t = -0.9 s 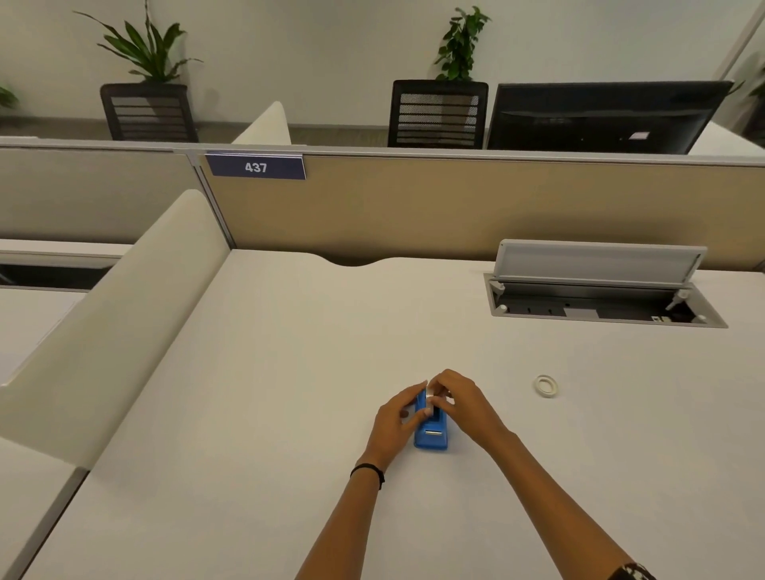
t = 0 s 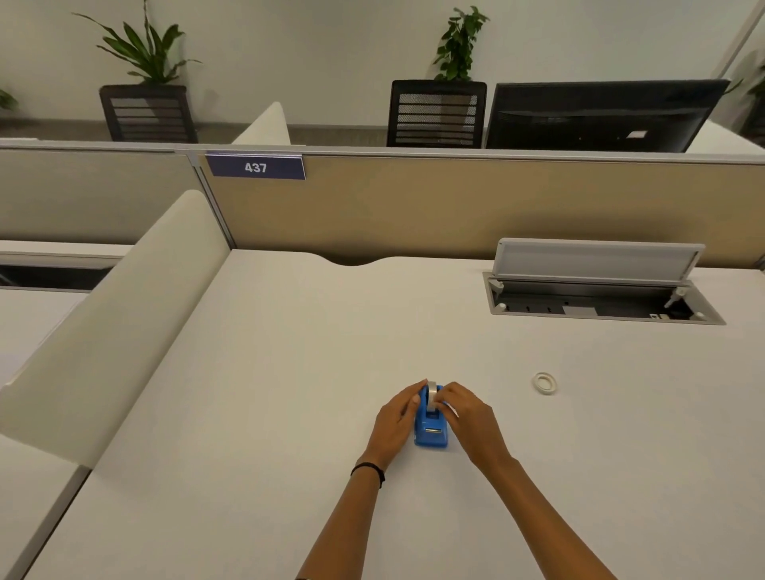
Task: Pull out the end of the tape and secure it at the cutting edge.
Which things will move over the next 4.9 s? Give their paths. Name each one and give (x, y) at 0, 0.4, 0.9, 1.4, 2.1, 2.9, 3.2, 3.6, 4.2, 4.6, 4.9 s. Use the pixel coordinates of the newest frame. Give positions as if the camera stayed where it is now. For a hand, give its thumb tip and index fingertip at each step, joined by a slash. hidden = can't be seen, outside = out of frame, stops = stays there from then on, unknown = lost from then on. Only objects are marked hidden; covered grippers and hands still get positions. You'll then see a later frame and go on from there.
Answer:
right hand: (436, 404)/(435, 406) (434, 438)/(432, 421) (434, 439)/(432, 430) (446, 413)/(446, 412) (441, 401)/(434, 392) (430, 418)/(432, 416) (433, 424)/(433, 420) (434, 429)/(433, 427) (434, 427)/(433, 426) (435, 428)/(434, 429) (434, 438)/(433, 437)

